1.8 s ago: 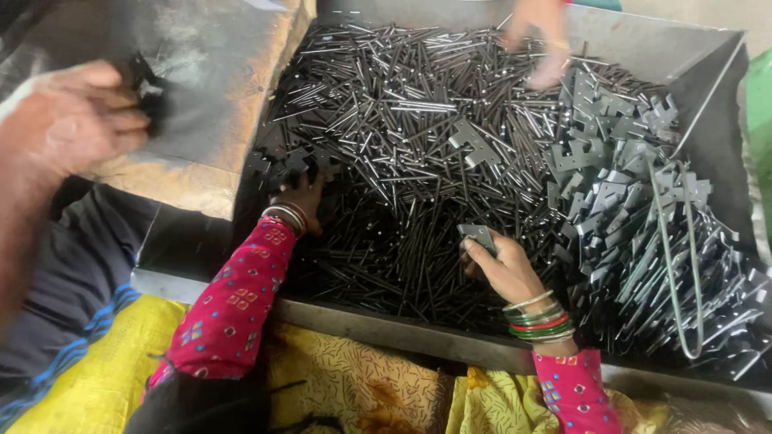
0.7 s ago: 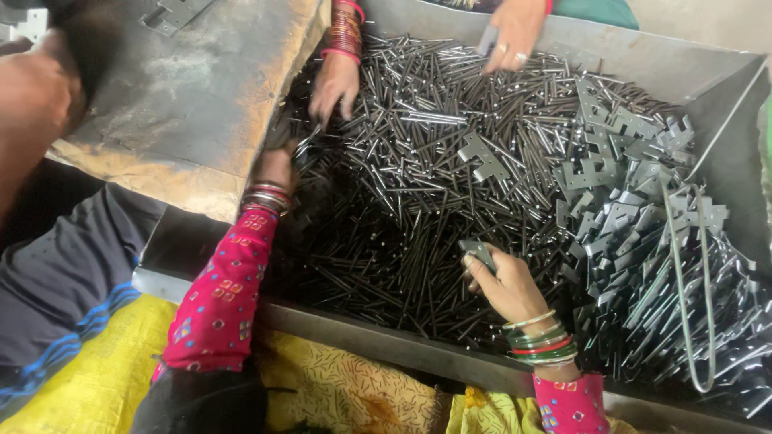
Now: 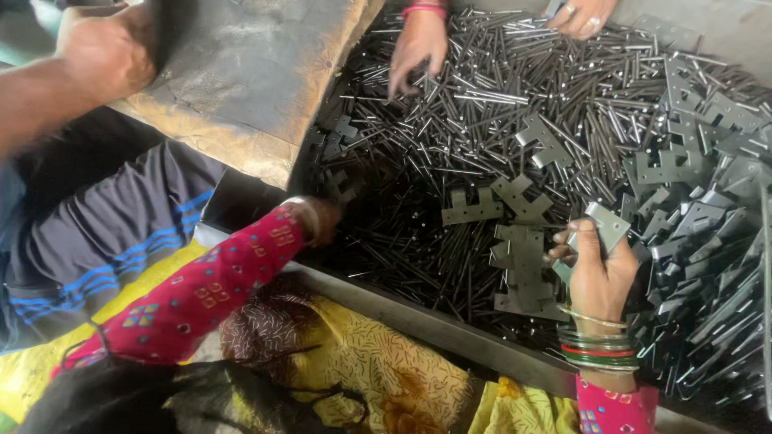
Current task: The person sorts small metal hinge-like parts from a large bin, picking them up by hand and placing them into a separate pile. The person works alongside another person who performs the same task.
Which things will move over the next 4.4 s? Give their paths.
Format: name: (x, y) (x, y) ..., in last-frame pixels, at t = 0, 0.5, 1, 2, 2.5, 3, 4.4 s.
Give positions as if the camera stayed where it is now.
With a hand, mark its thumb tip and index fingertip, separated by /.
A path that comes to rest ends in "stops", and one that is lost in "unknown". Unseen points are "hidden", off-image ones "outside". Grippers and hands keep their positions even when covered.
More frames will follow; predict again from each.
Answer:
notched steel hinge leaf: (602, 227) (587, 229) (583, 224) (560, 230) (550, 232) stops
notched steel hinge leaf: hidden hidden hidden hidden hidden (428, 124) (504, 104)
left hand: (342, 228)/(342, 220) (315, 254)/(327, 237) (378, 206)/(394, 199) (329, 250)/(326, 233) (330, 255)/(335, 239) (410, 149)/(404, 145) (374, 133)/(377, 118)
right hand: (585, 227)/(574, 229) (571, 228)/(559, 231) (567, 228)/(560, 225) (546, 231)/(536, 233) (538, 233)/(531, 235) (535, 236)/(532, 228) (534, 234)/(530, 229)

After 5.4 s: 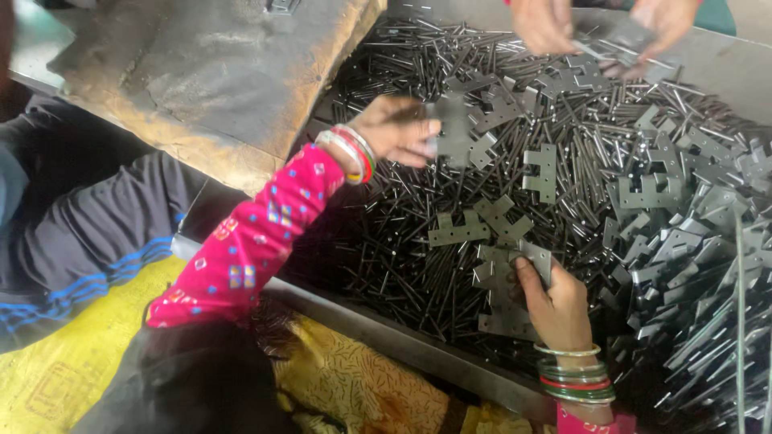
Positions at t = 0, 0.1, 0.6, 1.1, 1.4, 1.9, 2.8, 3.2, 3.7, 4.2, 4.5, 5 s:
notched steel hinge leaf: (533, 262) (536, 259) (531, 260) (534, 262) (530, 264) (545, 262) (601, 297) (629, 315) (557, 297) hidden hidden hidden
notched steel hinge leaf: (458, 229) (458, 229) (458, 229) (458, 229) (458, 229) (458, 229) (458, 229) (458, 229) (458, 229) (458, 229) (468, 235) (484, 211)
notched steel hinge leaf: hidden hidden hidden (434, 221) (476, 261) (476, 261) (421, 201) (485, 216) (495, 213) hidden hidden hidden
notched steel hinge leaf: (451, 130) (475, 135) stops
notched steel hinge leaf: hidden hidden hidden hidden hidden hidden hidden hidden hidden hidden (671, 316) (697, 314)
left hand: (419, 133)/(412, 114) (399, 151)/(389, 127) (335, 196)/(317, 187) (398, 207)/(396, 180) (352, 257)/(347, 248) (370, 215)/(359, 212) (412, 208)/(419, 202) (483, 214)/(487, 210) (458, 232)/(467, 218) (305, 133)/(300, 123) (462, 233)/(442, 220) (469, 202)/(468, 198)
right hand: (521, 262)/(523, 249) (523, 262)/(521, 252) (521, 263)/(524, 252) (520, 267)/(520, 260) (518, 269)/(517, 261) (530, 263)/(531, 256) (460, 323)/(475, 310) (611, 303)/(598, 296) (556, 292)/(555, 281) (668, 329)/(691, 336) (696, 319)/(710, 321) (707, 287)/(665, 288)

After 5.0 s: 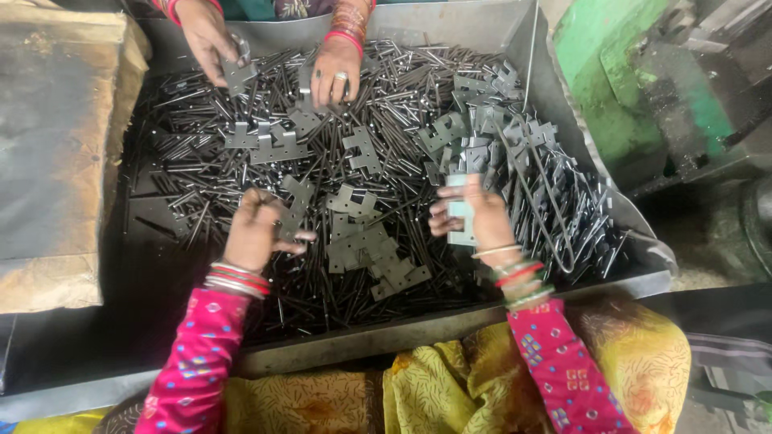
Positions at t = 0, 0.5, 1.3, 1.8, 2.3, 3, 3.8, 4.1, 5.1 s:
notched steel hinge leaf: (293, 207) (242, 194) (55, 156) outside hidden hidden hidden hidden hidden
notched steel hinge leaf: (347, 248) (347, 248) (347, 248) (347, 248) (347, 248) (347, 248) (347, 248) (347, 248) (301, 202)
notched steel hinge leaf: hidden hidden hidden hidden (366, 246) (338, 242) outside outside hidden
notched steel hinge leaf: (462, 209) (498, 181) (59, 169) outside hidden hidden hidden hidden hidden
notched steel hinge leaf: hidden hidden hidden (443, 211) (392, 210) (366, 232) outside outside hidden
notched steel hinge leaf: hidden hidden hidden hidden hidden hidden (413, 196) (444, 173) (432, 203)
left hand: (277, 206)/(278, 203) (237, 189)/(235, 180) (64, 206)/(56, 193) (293, 230)/(288, 221) (358, 269)/(354, 250) (359, 252)/(351, 228) (15, 215)/outside (196, 204)/(181, 201) (298, 201)/(302, 198)
right hand: (460, 188)/(446, 202) (481, 176)/(478, 177) (442, 227)/(449, 216) (434, 220)/(435, 208) (396, 214)/(400, 204) (367, 227)/(357, 228) (436, 175)/(440, 173) (480, 160)/(472, 163) (430, 175)/(422, 175)

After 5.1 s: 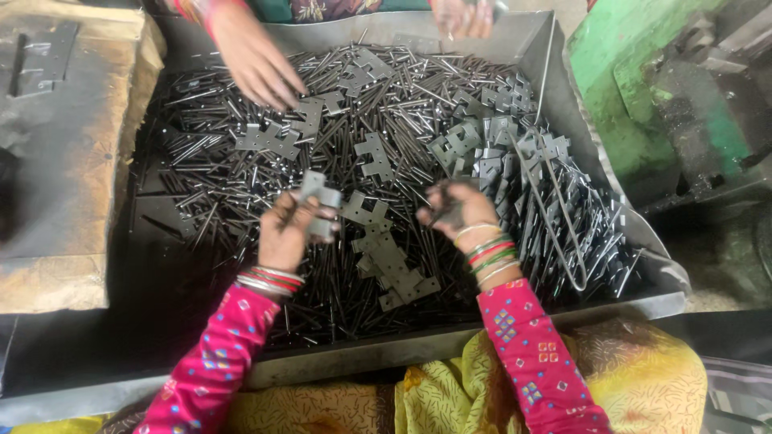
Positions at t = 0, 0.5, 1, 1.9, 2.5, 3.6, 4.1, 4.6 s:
notched steel hinge leaf: (365, 211) (365, 211) (365, 211) (340, 200) (296, 185) outside outside outside
notched steel hinge leaf: (317, 205) (125, 127) (13, 181) hidden hidden hidden hidden hidden
notched steel hinge leaf: (446, 211) (122, 138) (22, 177) hidden hidden hidden hidden hidden
notched steel hinge leaf: hidden hidden hidden (504, 166) (387, 180) outside outside outside
notched steel hinge leaf: hidden hidden hidden (346, 269) (346, 269) (327, 274) (443, 182) (394, 206)
left hand: (315, 204)/(318, 202) (129, 188)/(118, 164) (260, 202)/(261, 187) (318, 200)/(320, 195) (279, 180)/(287, 174) outside (338, 248)/(345, 234) (375, 283)/(385, 272)
right hand: (445, 182)/(437, 182) (452, 187)/(477, 183) (467, 205)/(491, 188) (512, 179)/(522, 159) (383, 188)/(393, 183) (340, 282)/(342, 263) (437, 196)/(427, 179) (403, 219)/(409, 212)

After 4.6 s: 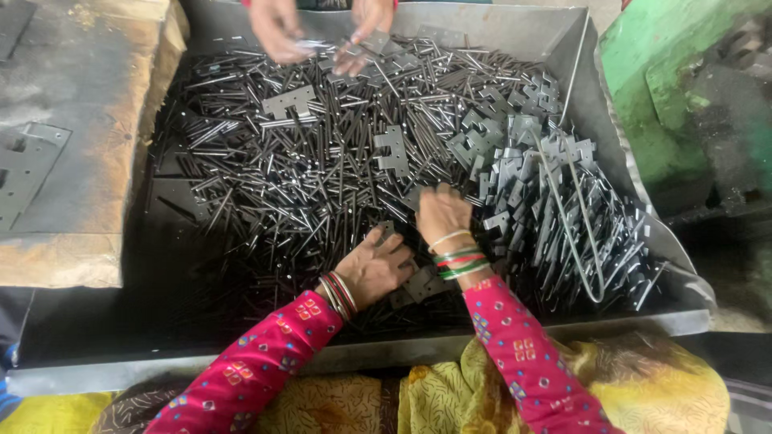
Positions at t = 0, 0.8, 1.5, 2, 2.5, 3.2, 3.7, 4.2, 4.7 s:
notched steel hinge leaf: (416, 199) (389, 209) (19, 157) hidden hidden hidden hidden hidden hidden
notched steel hinge leaf: (386, 236) (375, 223) outside hidden hidden hidden hidden hidden hidden
notched steel hinge leaf: hidden hidden hidden (580, 208) (432, 216) (402, 228) (136, 124) (58, 170) (58, 170)
notched steel hinge leaf: hidden hidden (377, 245) (375, 232) (374, 241) (380, 230) (129, 136) (26, 173) (26, 173)
notched steel hinge leaf: hidden hidden hidden hidden hidden hidden hidden (473, 222) (507, 235)
notched steel hinge leaf: hidden hidden hidden hidden hidden hidden (372, 243) (372, 243) (387, 237)
left hand: (393, 276)/(403, 265) (372, 232)/(367, 206) outside (380, 259)/(386, 247) (372, 270)/(371, 257) (389, 256)/(383, 226) (124, 165)/(116, 144) (329, 210)/(315, 203) (392, 266)/(395, 252)
right hand: (423, 212)/(430, 204) (391, 221)/(388, 217) (483, 216)/(495, 200) (573, 204)/(552, 184) (424, 227)/(439, 225) (396, 238)/(393, 230) (481, 252)/(489, 245) (472, 222)/(482, 218) (522, 196)/(504, 203)

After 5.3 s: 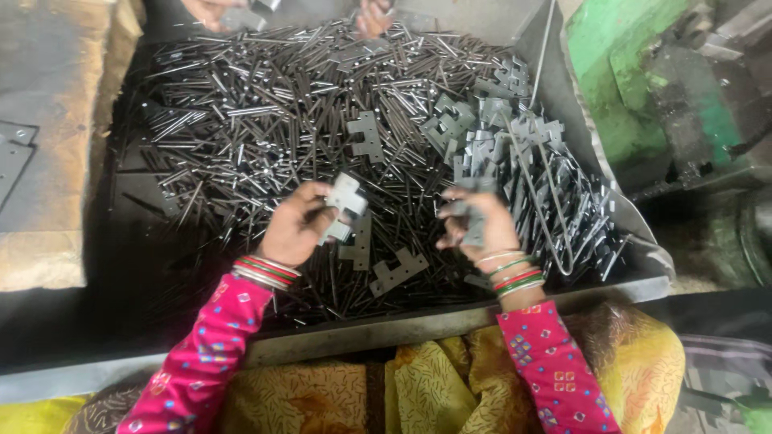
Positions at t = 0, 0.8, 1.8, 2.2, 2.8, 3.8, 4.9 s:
notched steel hinge leaf: (398, 272) (398, 272) (398, 272) (411, 252) (375, 203) (139, 125) outside
notched steel hinge leaf: (468, 223) outside hidden hidden hidden hidden hidden
notched steel hinge leaf: (343, 207) outside hidden hidden hidden hidden hidden
notched steel hinge leaf: hidden hidden (546, 215) (485, 244) (498, 223) (151, 115) outside
left hand: (336, 217)/(341, 200) (191, 151)/(184, 134) (400, 271)/(391, 255) (400, 265)/(396, 254) (372, 206)/(373, 198) (124, 182)/(118, 150) (163, 198)/(156, 201)
right hand: (465, 198)/(445, 196) (470, 277)/(470, 259) (546, 203)/(533, 202) (469, 273)/(477, 266) (470, 207)/(458, 205) (455, 246)/(468, 237) (430, 219)/(431, 214)

